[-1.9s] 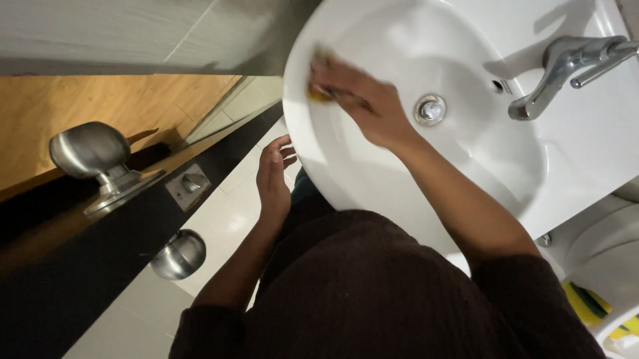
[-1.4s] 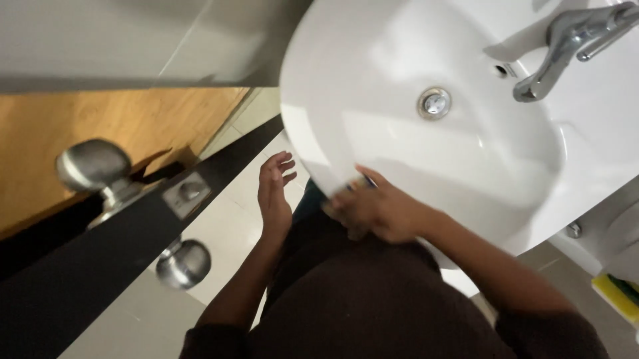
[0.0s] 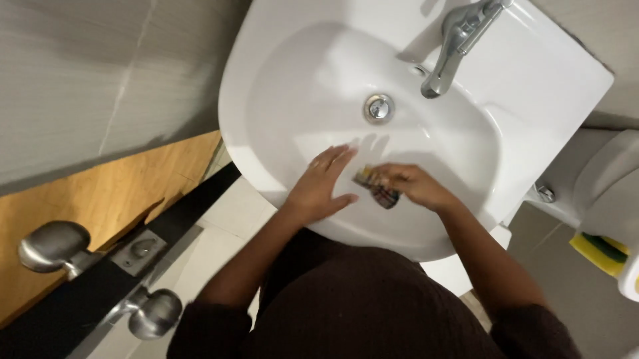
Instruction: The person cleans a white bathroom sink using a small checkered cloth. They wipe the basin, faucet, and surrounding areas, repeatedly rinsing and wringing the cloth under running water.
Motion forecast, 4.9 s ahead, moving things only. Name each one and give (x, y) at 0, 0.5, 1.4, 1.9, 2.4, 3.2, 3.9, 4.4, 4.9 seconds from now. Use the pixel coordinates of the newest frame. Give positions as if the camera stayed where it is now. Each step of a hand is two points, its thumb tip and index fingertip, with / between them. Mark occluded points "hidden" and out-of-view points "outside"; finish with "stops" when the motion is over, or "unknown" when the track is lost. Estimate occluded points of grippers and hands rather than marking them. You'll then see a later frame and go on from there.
small checkered cloth: (377, 186) (405, 104) (403, 108) (403, 106) (391, 129) (368, 114) (327, 118) (349, 116) (330, 115)
chrome faucet lever: (477, 25) (470, 24) (479, 22) (477, 24) (466, 32) (470, 11) stops
left hand: (357, 199)/(355, 150) (397, 122)/(396, 120) (405, 108)/(406, 113) (398, 111)/(411, 106) (394, 109)/(391, 106) (332, 158)/(327, 135) (304, 120)/(303, 119) (319, 165)/(311, 137) (300, 193)/(301, 180)
right hand: (381, 181)/(380, 185) (470, 41)/(463, 43) (520, 44)/(496, 62) (515, 44)/(498, 58) (490, 32)/(495, 58) (369, 122)/(370, 115) (341, 107)/(338, 102) (344, 116)/(356, 103) (318, 99)/(316, 94)

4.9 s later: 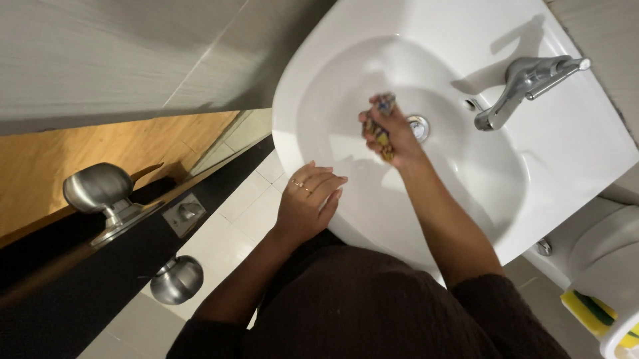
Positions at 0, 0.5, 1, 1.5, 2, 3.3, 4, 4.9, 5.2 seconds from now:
small checkered cloth: (379, 127) (384, 114) (387, 71) (373, 164) (389, 28) (352, 66) (317, 150) (387, 240) (459, 218)
left hand: (341, 192)/(346, 180) (368, 197)/(373, 187) (332, 169)/(326, 151) (362, 153)/(360, 150) (304, 236)/(301, 226) (297, 188)/(269, 156) (294, 187)/(266, 152) (296, 181)/(268, 146) (296, 181)/(269, 146)
right hand: (375, 109)/(372, 102) (383, 81)/(378, 106) (401, 64)/(400, 47) (372, 149)/(375, 152) (401, 26)/(410, 19) (345, 66)/(352, 82) (318, 150)/(328, 159) (383, 258)/(379, 235) (470, 249)/(449, 212)

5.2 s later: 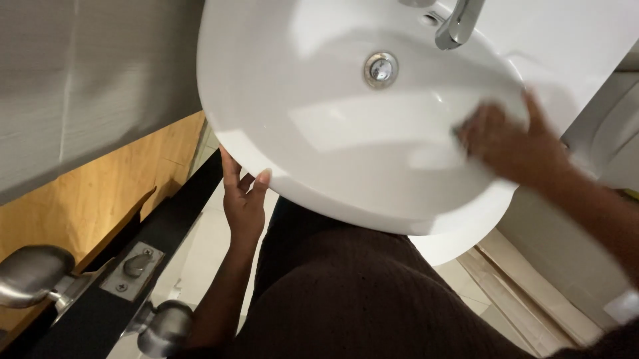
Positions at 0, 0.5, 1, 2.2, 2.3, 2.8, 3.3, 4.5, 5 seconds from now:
small checkered cloth: (469, 132) (434, 158) (406, 173) (336, 30) (411, 49) (449, 87) (310, 66) (313, 4) (248, 36)
left hand: (265, 172)/(220, 144) (268, 170)/(218, 144) (262, 172)/(213, 147) (255, 174)/(207, 145) (258, 172)/(208, 143) (259, 168)/(205, 139) (256, 165)/(204, 137) (256, 171)/(203, 143) (251, 168)/(202, 137)
right hand: (492, 161)/(456, 130) (425, 173)/(418, 163) (400, 195)/(382, 176) (348, 58)/(328, 34) (421, 80)/(397, 49) (420, 116)/(432, 85) (303, 94)/(296, 63) (317, 16)/outside outside

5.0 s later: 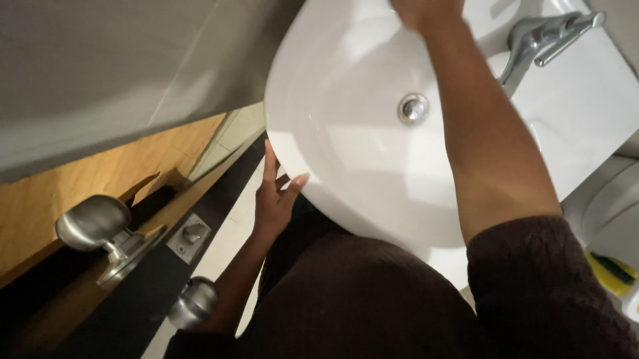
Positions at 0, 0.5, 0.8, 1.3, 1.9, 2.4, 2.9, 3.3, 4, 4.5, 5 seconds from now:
small checkered cloth: (333, 73) (281, 79) (301, 43) (406, 261) (580, 179) (595, 98) (557, 84) (552, 195) (441, 77) (400, 198) (456, 161)
left hand: (303, 177)/(264, 142) (305, 175)/(268, 139) (290, 186)/(286, 162) (273, 183)/(262, 166) (333, 188)/(290, 173) (340, 184)/(301, 165) (333, 182)/(290, 164) (331, 179)/(286, 163) (329, 181)/(286, 164) (332, 180)/(285, 163) (338, 180)/(302, 166)
right hand: (360, 2)/(384, 13) (294, 94)/(276, 87) (327, 62)/(310, 56) (432, 285)/(406, 276) (566, 200)/(580, 175) (592, 117)/(591, 95) (583, 72)/(577, 62) (549, 202)/(543, 195) (438, 99)/(429, 81) (405, 217)/(386, 203) (448, 178)/(437, 164)

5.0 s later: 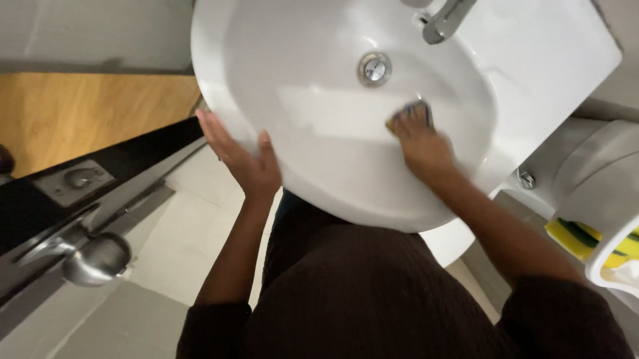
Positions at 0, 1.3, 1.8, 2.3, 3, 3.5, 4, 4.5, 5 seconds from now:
small checkered cloth: (410, 118) outside outside outside outside outside (431, 58) (527, 140) (542, 78)
left hand: (266, 130)/(219, 112) outside outside outside outside outside (398, 72)/(426, 50) (399, 69)/(406, 39) outside
right hand: (403, 137)/(392, 123) (506, 44)/(546, 19) (506, 45)/(545, 22) (511, 39)/(553, 14) (510, 37)/(549, 14) (507, 40)/(546, 16) (512, 69)/(556, 50) (515, 143)/(528, 145) (525, 101)/(568, 64)

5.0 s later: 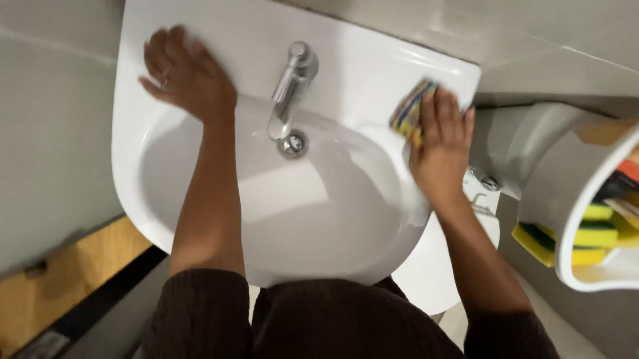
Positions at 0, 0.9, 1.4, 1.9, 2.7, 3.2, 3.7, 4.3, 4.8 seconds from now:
small checkered cloth: (417, 112) (304, 30) (419, 175) (299, 296) (410, 231) (430, 115) (366, 92) (316, 231) (320, 232)
left hand: (190, 43)/(177, 29) (209, 43)/(194, 24) unknown
right hand: (416, 132)/(429, 95) (315, 46)/(302, 36) (416, 191)/(411, 166) (294, 304)/(284, 290) (415, 247)/(411, 221) (414, 138)/(420, 102) (360, 114)/(345, 90) (315, 240)/(299, 229) (323, 242)/(307, 228)

